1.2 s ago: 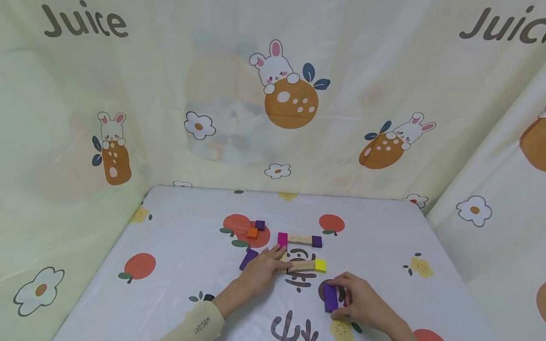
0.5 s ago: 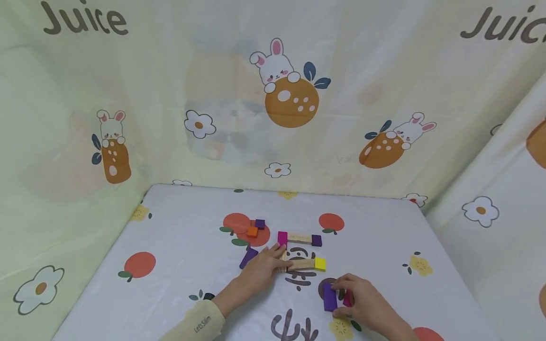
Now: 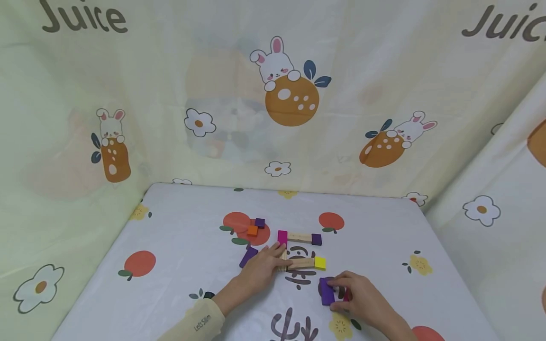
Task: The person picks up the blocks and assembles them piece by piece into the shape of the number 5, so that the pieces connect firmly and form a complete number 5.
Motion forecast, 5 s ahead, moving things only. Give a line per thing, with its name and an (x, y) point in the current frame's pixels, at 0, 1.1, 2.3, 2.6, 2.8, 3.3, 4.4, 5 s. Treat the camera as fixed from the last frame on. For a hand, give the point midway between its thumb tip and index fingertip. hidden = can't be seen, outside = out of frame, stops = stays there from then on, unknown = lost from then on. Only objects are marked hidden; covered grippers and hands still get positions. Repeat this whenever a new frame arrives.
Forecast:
purple rectangular block: (327, 291) (321, 281) stops
right hand: (334, 292) (329, 282) (331, 259) (330, 259) (330, 260) (329, 263) (321, 281) (322, 281)

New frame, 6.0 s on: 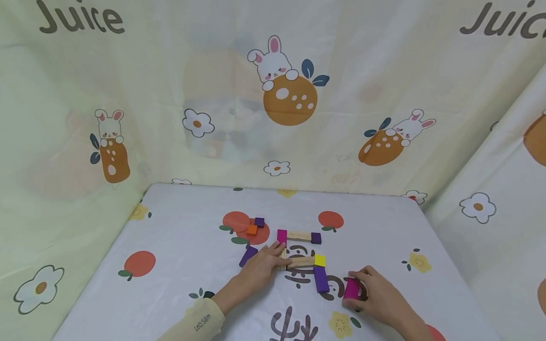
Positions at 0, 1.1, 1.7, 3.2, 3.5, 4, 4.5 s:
magenta rectangular block: (352, 291) (333, 310) (331, 311) (321, 305) stops
right hand: (351, 285) (335, 307) (340, 314) (327, 308) (330, 294) (329, 269) (328, 271)

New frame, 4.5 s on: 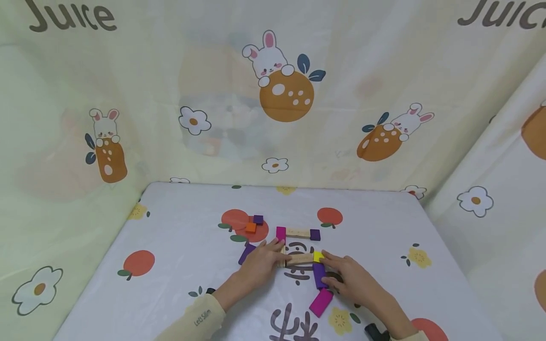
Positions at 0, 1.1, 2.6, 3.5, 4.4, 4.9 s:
purple rectangular block: (247, 252) (249, 252) (279, 299) (296, 314) (300, 310) (301, 310)
left hand: (293, 255) (259, 252) (286, 297) (305, 310) (320, 303) (325, 305)

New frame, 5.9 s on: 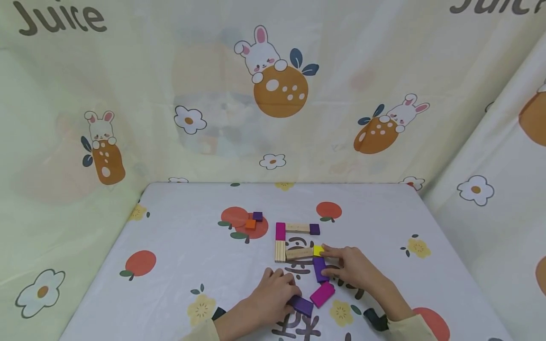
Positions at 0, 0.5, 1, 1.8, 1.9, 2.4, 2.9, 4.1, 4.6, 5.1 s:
small orange block: (250, 224) (250, 224) (250, 224) (251, 224) (251, 225) (248, 227) (258, 250) (274, 287) (279, 291) (280, 293)
left hand: (306, 301) (306, 298) (297, 266) (260, 223) (261, 224) (255, 227) (266, 250) (282, 283) (286, 286) (288, 290)

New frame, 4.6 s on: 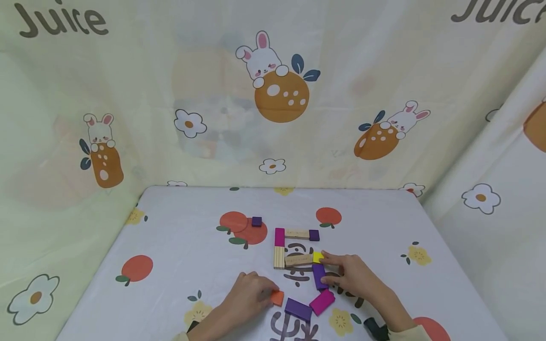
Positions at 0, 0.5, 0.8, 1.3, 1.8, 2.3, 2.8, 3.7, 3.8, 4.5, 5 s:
small dark purple block: (257, 222) (257, 222) (257, 222) (257, 222) (257, 222) (257, 222) (257, 221) (254, 220) (254, 220) (260, 264) (260, 288)
left hand: (285, 293) (287, 297) (287, 298) (287, 299) (286, 300) (273, 253) (265, 219) (267, 219) (268, 220) (273, 263) (275, 288)

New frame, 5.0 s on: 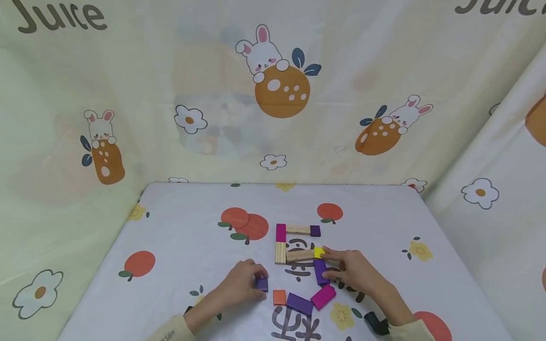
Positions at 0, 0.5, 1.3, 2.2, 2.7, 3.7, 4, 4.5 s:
left hand: (276, 283) (275, 283) (280, 287) (279, 287) (278, 281) (287, 293) (287, 295) (280, 288)

